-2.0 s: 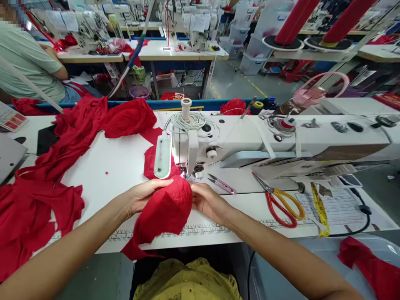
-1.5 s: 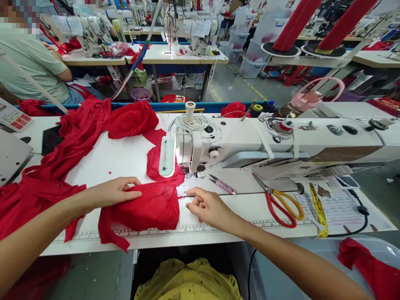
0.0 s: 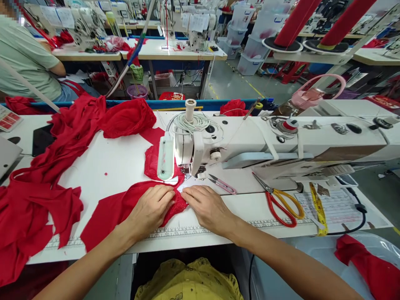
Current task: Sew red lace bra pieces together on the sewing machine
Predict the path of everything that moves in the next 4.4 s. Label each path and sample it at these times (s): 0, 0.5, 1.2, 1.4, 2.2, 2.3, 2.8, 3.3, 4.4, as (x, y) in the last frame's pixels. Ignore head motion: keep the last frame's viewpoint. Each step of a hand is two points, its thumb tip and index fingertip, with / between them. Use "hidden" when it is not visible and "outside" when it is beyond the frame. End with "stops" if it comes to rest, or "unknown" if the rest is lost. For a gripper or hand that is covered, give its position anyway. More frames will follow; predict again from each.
left hand: (172, 198)/(176, 195) (171, 198)/(177, 196) (171, 201)/(179, 199) (173, 201)/(180, 199) (179, 197)/(182, 191) (183, 197)/(181, 187) (180, 197)/(178, 188) (172, 204)/(175, 193) (178, 195)/(181, 187)
right hand: (194, 202)/(181, 196) (192, 188)/(184, 190) (194, 190)/(183, 190) (194, 191)/(185, 192) (200, 186)/(184, 183) stops

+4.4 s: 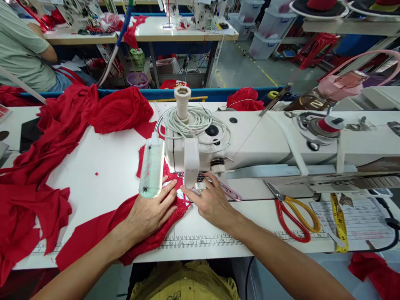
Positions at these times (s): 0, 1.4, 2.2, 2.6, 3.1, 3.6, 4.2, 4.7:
left hand: (173, 202)/(177, 191) (164, 200)/(179, 185) (163, 215)/(174, 201) (164, 213)/(174, 203) (172, 199)/(179, 190) (169, 200)/(179, 189) (164, 193)/(179, 183) (175, 185)/(176, 187)
right hand: (198, 192)/(183, 189) (194, 193)/(187, 198) (200, 190)/(184, 188) (199, 191)/(182, 186) (202, 193)/(186, 191) (191, 197)/(184, 196) (193, 194)/(183, 196) (194, 193)/(185, 197)

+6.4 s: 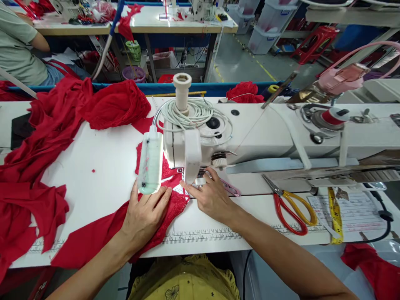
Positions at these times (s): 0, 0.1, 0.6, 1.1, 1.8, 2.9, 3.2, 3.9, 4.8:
red lace bra piece: (128, 223) (127, 224) (128, 223) (128, 220) (130, 220) (139, 221) (142, 224) stops
left hand: (163, 201)/(171, 190) (161, 201)/(170, 191) (165, 198)/(172, 193) (169, 198)/(176, 196) (169, 198)/(177, 195) unknown

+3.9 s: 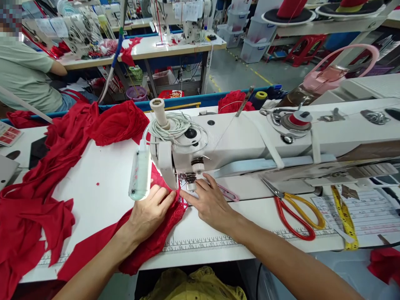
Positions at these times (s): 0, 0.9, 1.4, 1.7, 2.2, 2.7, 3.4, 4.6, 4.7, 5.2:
left hand: (167, 195)/(176, 193) (167, 194)/(177, 194) (167, 195)/(174, 197) (165, 196)/(175, 196) (163, 181)/(162, 187) (158, 179)/(159, 180) (167, 192)/(175, 192) (170, 192)/(175, 194) (170, 193)/(176, 194) (166, 194)/(174, 197)
right hand: (196, 195)/(181, 190) (201, 195)/(187, 193) (196, 194)/(187, 197) (197, 194)/(187, 197) (196, 193)/(183, 192) (193, 192)/(182, 191) (194, 191)/(184, 191) (206, 195)/(192, 194) (204, 196)/(192, 195) (199, 194)/(183, 192)

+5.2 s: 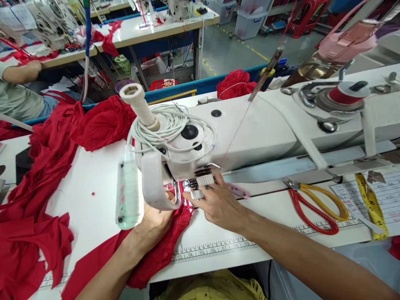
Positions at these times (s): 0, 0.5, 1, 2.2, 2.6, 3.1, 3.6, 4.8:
red lace bra piece: (149, 247) (148, 249) (148, 248) (135, 245) (134, 237) (133, 228) (124, 221) (128, 222)
right hand: (205, 196)/(187, 195) (200, 195)/(191, 199) (205, 196)/(191, 197) (202, 194)/(183, 195) (202, 191)/(201, 201) (209, 196)/(194, 199) (184, 207)/(180, 202) (185, 198)/(182, 197)

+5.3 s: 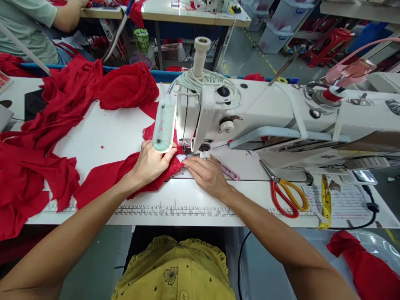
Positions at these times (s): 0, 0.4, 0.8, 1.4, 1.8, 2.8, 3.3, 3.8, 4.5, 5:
red lace bra piece: (130, 173) (127, 174) (129, 172) (129, 172) (130, 171) (142, 180) stops
left hand: (174, 148)/(173, 154) (172, 150)/(172, 156) (174, 163)/(179, 164) (176, 163)/(177, 165) (176, 164)/(178, 166) (174, 147)/(174, 151) (174, 147)/(175, 149) (174, 148)/(176, 150) (172, 151)/(173, 155) (173, 151)/(171, 157)
right hand: (188, 165)/(181, 162) (188, 167)/(178, 164) (203, 154)/(198, 159) (208, 150)/(202, 158) (209, 151)/(201, 157) (187, 167)/(184, 166) (187, 167)/(183, 166) (189, 166)/(184, 164) (189, 163)/(184, 161) (189, 162)/(185, 160)

